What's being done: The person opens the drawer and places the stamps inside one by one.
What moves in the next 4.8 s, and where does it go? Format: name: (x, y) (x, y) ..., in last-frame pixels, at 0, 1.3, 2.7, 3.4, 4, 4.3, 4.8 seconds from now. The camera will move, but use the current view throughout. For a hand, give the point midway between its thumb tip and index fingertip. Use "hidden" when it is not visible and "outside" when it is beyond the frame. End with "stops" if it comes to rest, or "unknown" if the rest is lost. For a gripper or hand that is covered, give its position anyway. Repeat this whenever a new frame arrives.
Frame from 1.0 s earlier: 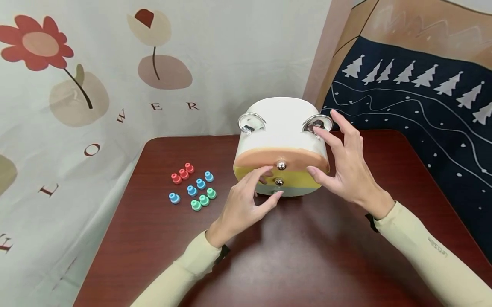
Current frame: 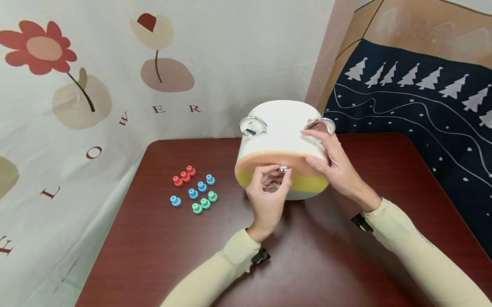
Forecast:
orange drawer: (283, 163) (285, 175) (286, 182) stops
left hand: (280, 169) (280, 192) (256, 219) (206, 198) stops
right hand: (298, 145) (298, 157) (305, 165) stops

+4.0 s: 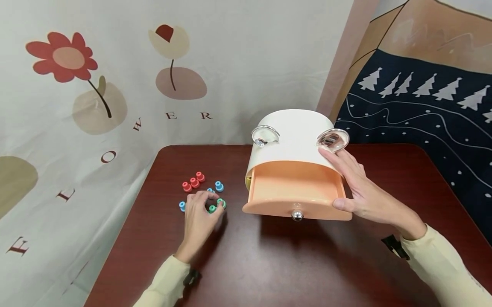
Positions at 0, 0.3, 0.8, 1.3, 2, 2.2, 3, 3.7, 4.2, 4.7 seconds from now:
green stamp: (221, 204) (221, 203) (224, 204) (226, 193) (260, 179) (266, 176) (274, 182) stops
left hand: (213, 203) (214, 202) (215, 203) (214, 191) (249, 174) (258, 173) (269, 180) (245, 178) (228, 190) (212, 201)

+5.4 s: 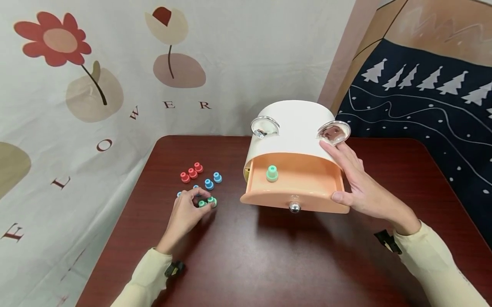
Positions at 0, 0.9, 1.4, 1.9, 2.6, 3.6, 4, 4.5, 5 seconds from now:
green stamp: (212, 202) (217, 201) (222, 194) (235, 179) (276, 168) (292, 176) stops
left hand: (204, 202) (208, 200) (212, 193) (223, 178) (266, 167) (286, 176) (286, 177) (257, 164) (223, 169)

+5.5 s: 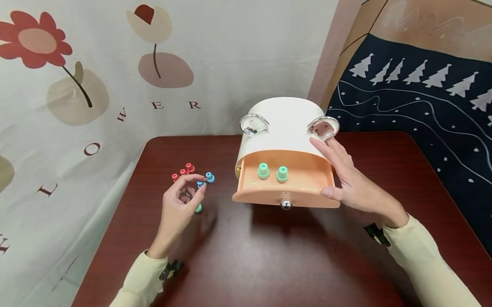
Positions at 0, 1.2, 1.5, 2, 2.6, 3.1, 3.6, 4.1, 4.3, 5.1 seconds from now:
green stamp: (198, 208) (196, 206) (198, 207) (206, 201) (244, 178) (263, 179) (270, 180) stops
left hand: (198, 184) (190, 206) (188, 207) (194, 200) (230, 177) (251, 179) (259, 184) (261, 182) (256, 180) (264, 213)

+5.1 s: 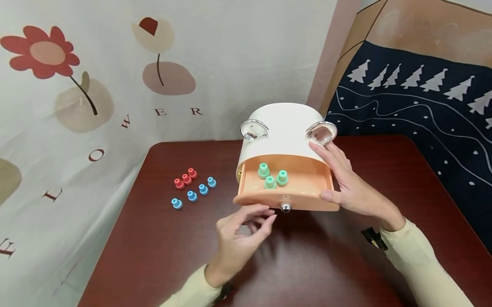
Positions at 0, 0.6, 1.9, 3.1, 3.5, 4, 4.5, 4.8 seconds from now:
orange drawer: (286, 186) (286, 186) (284, 167) stops
yellow drawer: hidden hidden (289, 187) (285, 187) (284, 186) (286, 194) (286, 201) (287, 204)
left hand: (265, 215) (277, 212) (277, 179) (279, 191) (280, 193) (281, 212) (281, 225) (281, 231)
right hand: (306, 168) (306, 167) (307, 161) (302, 161) stops

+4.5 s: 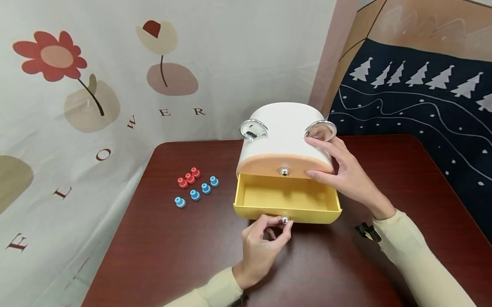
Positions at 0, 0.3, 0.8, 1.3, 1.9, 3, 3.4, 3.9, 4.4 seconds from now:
blue stamp: (214, 182) (214, 182) (214, 182) (214, 182) (214, 182) (214, 180) (215, 180) (225, 184) (221, 182)
left hand: (281, 224) (281, 230) (279, 236) (231, 224) (201, 190) (207, 180) (207, 181) (216, 183) (210, 182)

